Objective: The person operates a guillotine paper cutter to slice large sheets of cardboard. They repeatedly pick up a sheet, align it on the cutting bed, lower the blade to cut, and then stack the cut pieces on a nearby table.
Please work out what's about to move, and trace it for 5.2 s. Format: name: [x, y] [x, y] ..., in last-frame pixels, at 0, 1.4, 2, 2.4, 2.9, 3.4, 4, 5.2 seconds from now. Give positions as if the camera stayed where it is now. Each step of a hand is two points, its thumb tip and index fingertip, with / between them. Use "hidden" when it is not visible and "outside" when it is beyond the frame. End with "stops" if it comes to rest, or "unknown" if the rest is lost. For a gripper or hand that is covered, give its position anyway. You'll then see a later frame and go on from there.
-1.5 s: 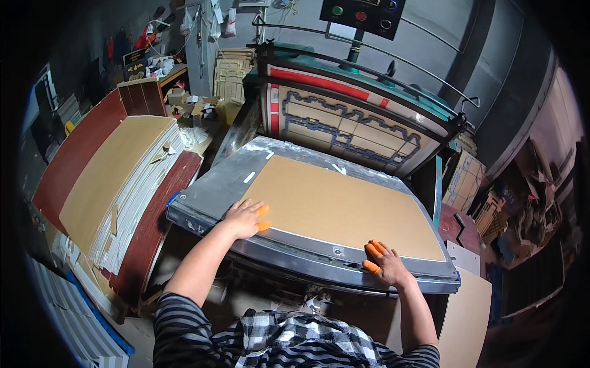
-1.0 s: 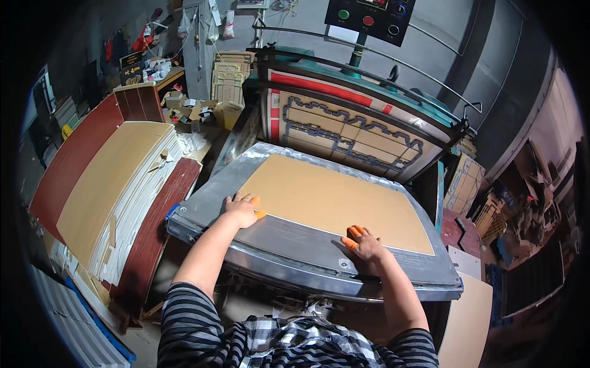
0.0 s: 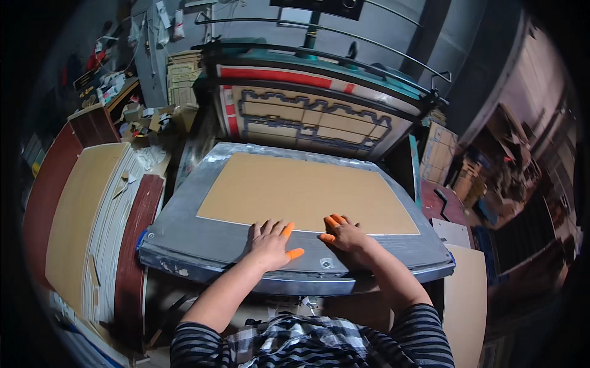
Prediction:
large brown cardboard sheet: [306, 191] [311, 169] hidden hidden hidden [310, 206] [298, 247] [74, 260]
left hand: [301, 252]/[288, 225] [298, 169]/[287, 152] [342, 223]/[344, 215] [376, 232]/[378, 224] [350, 146]/[348, 119] [264, 251]/[241, 230] [196, 257]/[202, 244] [81, 326]/[73, 316]
right hand: [319, 237]/[327, 218] [408, 199]/[415, 166] [429, 289]/[437, 280] [425, 295]/[433, 286] [448, 295]/[456, 285] [387, 247]/[399, 226] [390, 273]/[391, 264] [128, 256]/[118, 247]

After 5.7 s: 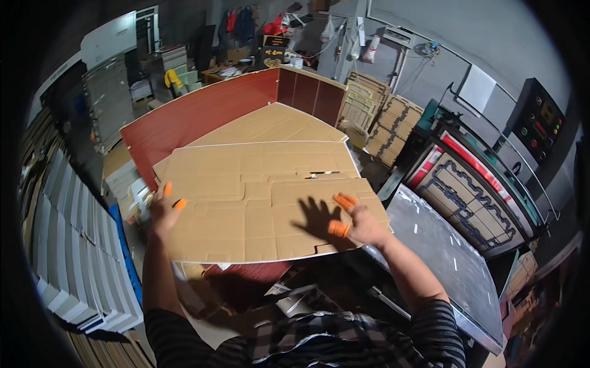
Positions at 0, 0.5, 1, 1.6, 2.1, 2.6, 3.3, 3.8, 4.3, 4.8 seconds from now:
large brown cardboard sheet: [263, 198] [257, 198] [253, 155] [254, 144] [255, 148] [254, 154] [248, 162] [323, 176] stops
left hand: [178, 202]/[165, 184] [169, 202]/[152, 197] [160, 193]/[152, 185] [199, 194]/[188, 173] [199, 179]/[189, 169] [196, 184]/[187, 172] [218, 215]/[204, 198] [326, 215]/[326, 194] [469, 314]/[479, 303] [483, 321]/[490, 313]
right hand: [332, 228]/[339, 197] [356, 167]/[355, 171] [326, 76]/[327, 80] [319, 189]/[302, 161] [313, 175]/[298, 163] [309, 169]/[299, 160] [300, 181]/[292, 167] [389, 339]/[391, 330] outside unknown

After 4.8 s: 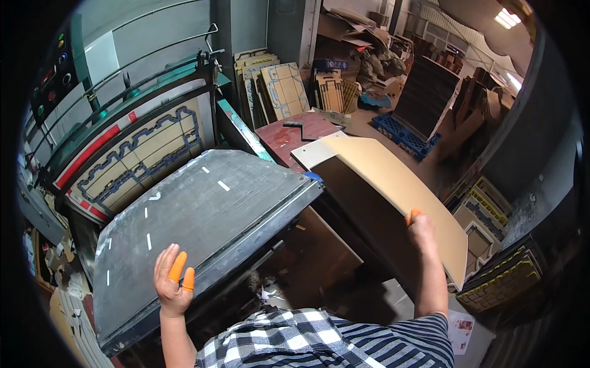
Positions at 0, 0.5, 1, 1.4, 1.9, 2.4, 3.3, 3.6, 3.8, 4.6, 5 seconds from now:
large brown cardboard sheet: [401, 189] [160, 159] [122, 261] [120, 249] [129, 237] [126, 234] [119, 249] [117, 219] hidden hidden hidden
left hand: [189, 270]/[180, 257] [131, 298]/[116, 289] [149, 297]/[135, 287] [143, 282]/[134, 275] [140, 277]/[128, 271] [179, 267]/[166, 256] [182, 262]/[168, 252] [152, 212]/[149, 209] [104, 162]/[99, 157] [113, 243]/[102, 235] [62, 201]/[53, 187]
right hand: [405, 217]/[411, 219] [320, 197]/[304, 181] [205, 264]/[208, 239] [193, 254]/[197, 231] [181, 249]/[189, 231] [159, 224]/[163, 205] [78, 82]/[73, 65] [72, 153]/[50, 125] [201, 225]/[176, 182] [300, 234]/[302, 222] [332, 229]/[334, 218]

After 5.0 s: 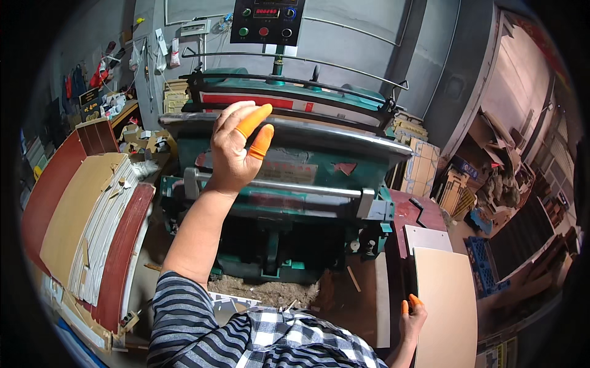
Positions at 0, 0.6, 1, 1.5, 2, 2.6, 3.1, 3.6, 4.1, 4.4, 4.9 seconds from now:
large brown cardboard sheet: hidden [272, 211] [251, 239] [123, 205] [49, 234] [62, 218] [76, 204] stops
large brown cardboard sheet: [448, 308] [448, 308] [448, 308] [448, 308] [448, 308] [448, 308] [448, 308] [452, 311] [489, 264] [389, 185] [229, 209]
left hand: [269, 127]/[266, 108] [243, 230]/[228, 210] [231, 285]/[234, 255] [99, 219]/[101, 216] [62, 282]/[58, 272] [82, 246]/[81, 242] [77, 237]/[68, 220] [185, 177]/[186, 157] [239, 188]/[244, 168] [217, 184]/[213, 158] [217, 238]/[212, 221]
right hand: [405, 303]/[412, 296] [385, 281]/[389, 273] [315, 280]/[319, 241] [204, 245]/[186, 229] [88, 225]/[80, 217] [157, 307]/[149, 298] [279, 315]/[281, 312] [410, 338]/[431, 333] [493, 296]/[494, 298] [437, 271]/[438, 251] [307, 257]/[309, 243]

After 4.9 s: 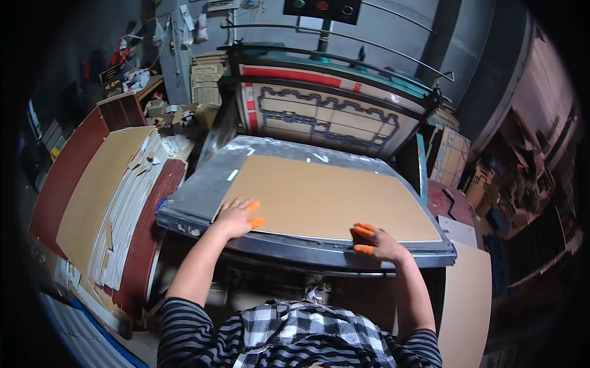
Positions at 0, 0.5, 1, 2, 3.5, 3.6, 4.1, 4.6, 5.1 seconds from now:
large brown cardboard sheet: [327, 198] [308, 171] [339, 165] [299, 140] hidden hidden hidden hidden [319, 193]
left hand: [264, 218]/[257, 199] [255, 196]/[248, 184] [290, 222]/[282, 203] [292, 225]/[284, 207] [322, 226]/[324, 219] [307, 242]/[308, 237] [281, 232]/[277, 225] [273, 219]/[266, 193] [271, 222]/[257, 201]
right hand: [358, 242]/[358, 228] [330, 221]/[342, 207] [322, 215]/[335, 204] [344, 43]/[357, 20] [395, 283]/[403, 273] [387, 283]/[392, 273] [381, 259]/[385, 246] [412, 275]/[418, 265] [394, 254]/[401, 241]

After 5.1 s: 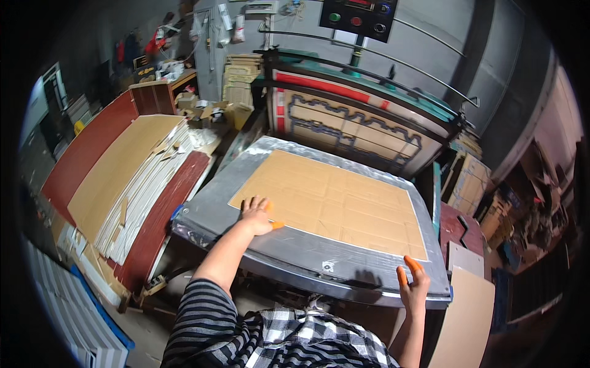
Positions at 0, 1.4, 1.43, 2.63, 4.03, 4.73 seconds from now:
large brown cardboard sheet: [332, 202] [88, 167] [89, 172] [121, 161] stops
large brown cardboard sheet: [465, 320] hidden hidden [463, 343] [329, 184] [326, 170]
left hand: [282, 226]/[271, 204] [75, 232]/[73, 225] [80, 233]/[78, 226] [265, 170]/[276, 152] [292, 217]/[287, 201] [310, 226]/[309, 206]
right hand: [398, 271]/[407, 259] [136, 159]/[133, 150] [137, 163]/[134, 154] [424, 347]/[444, 346] [342, 243]/[351, 227] [338, 226]/[345, 214]

